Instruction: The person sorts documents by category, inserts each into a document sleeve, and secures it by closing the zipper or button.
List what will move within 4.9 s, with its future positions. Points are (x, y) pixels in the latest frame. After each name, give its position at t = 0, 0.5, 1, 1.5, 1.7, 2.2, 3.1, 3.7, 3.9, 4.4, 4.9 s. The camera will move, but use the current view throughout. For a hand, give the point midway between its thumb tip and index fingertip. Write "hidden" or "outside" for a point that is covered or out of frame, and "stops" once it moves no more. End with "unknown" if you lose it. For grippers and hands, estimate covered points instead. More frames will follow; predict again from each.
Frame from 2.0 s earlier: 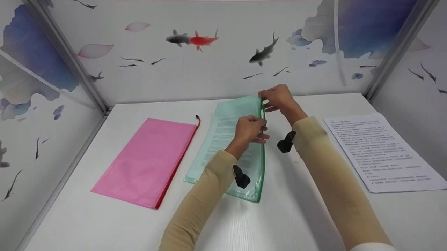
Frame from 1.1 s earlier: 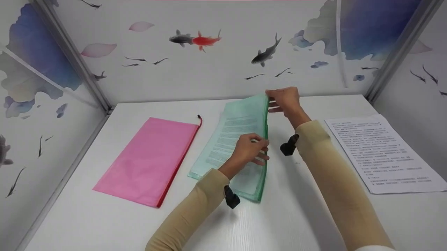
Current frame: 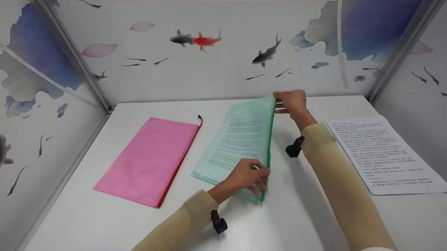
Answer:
green zipper document sleeve: (239, 144) (240, 145) (241, 145) (244, 145) (244, 146) (245, 147) (247, 150) stops
left hand: (272, 173) (271, 180) (269, 191) (268, 212) (267, 223) (266, 231) (263, 201) (243, 175) (231, 166) (207, 158) (193, 154)
right hand: (278, 95) (278, 95) (279, 94) (281, 93) (281, 93) (282, 95) (291, 101) (311, 96) (324, 96) (343, 112) (368, 126)

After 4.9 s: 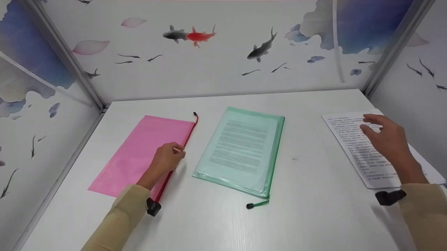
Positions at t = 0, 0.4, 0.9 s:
left hand: (189, 152) (179, 148) (177, 148)
right hand: (364, 120) (378, 128) (390, 138)

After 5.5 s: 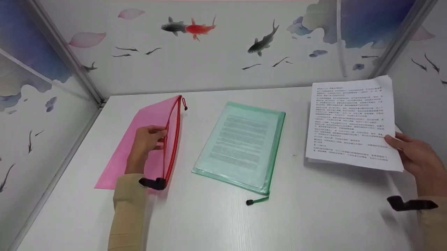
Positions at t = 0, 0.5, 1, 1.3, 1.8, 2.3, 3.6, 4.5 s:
pink zipper document sleeve: (143, 143) (164, 148) (189, 146) (202, 140) (220, 132) (238, 134) (275, 131) (275, 131)
stack of printed white papers: hidden (352, 124) (352, 125) (352, 123) (351, 124) (351, 124) (348, 128) (332, 132)
left hand: (171, 131) (188, 134) (210, 134) (222, 129) (239, 124) (257, 127) (296, 123) (296, 123)

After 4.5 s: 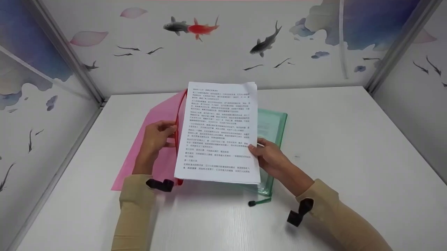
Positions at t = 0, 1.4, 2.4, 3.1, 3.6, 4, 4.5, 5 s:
stack of printed white papers: (220, 132) (218, 133) (211, 134) (210, 134) (208, 135) (206, 135) (202, 136) (201, 137)
right hand: (251, 142) (251, 136) (241, 135) (243, 133) (241, 135) (236, 136) (229, 137) (224, 137)

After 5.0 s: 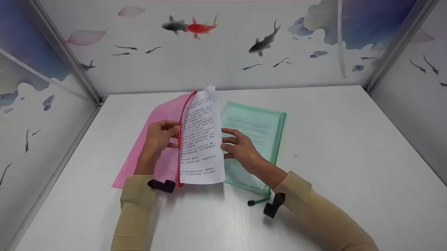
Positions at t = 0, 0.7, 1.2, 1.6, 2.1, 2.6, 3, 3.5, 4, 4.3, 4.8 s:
pink zipper document sleeve: (156, 141) (160, 141) (163, 141) (166, 141) (169, 141) stops
left hand: (184, 125) (188, 125) stops
right hand: (224, 137) (216, 140) (211, 141) (207, 141) (201, 142) (198, 143) (202, 140) (207, 125) (210, 107) (209, 99) (207, 92)

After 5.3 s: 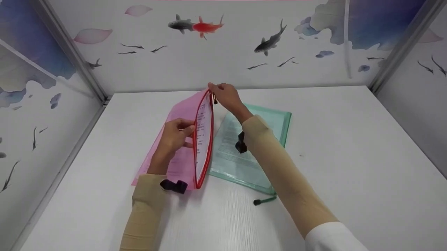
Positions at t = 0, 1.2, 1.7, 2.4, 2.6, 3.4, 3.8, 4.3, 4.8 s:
left hand: (199, 125) (203, 130) (207, 129) (225, 111) (225, 109) (226, 108) (228, 110) (229, 114) (227, 119)
right hand: (214, 89) (218, 85) (218, 86) (218, 88) (218, 86) (219, 85) (220, 86) (222, 86) (224, 86)

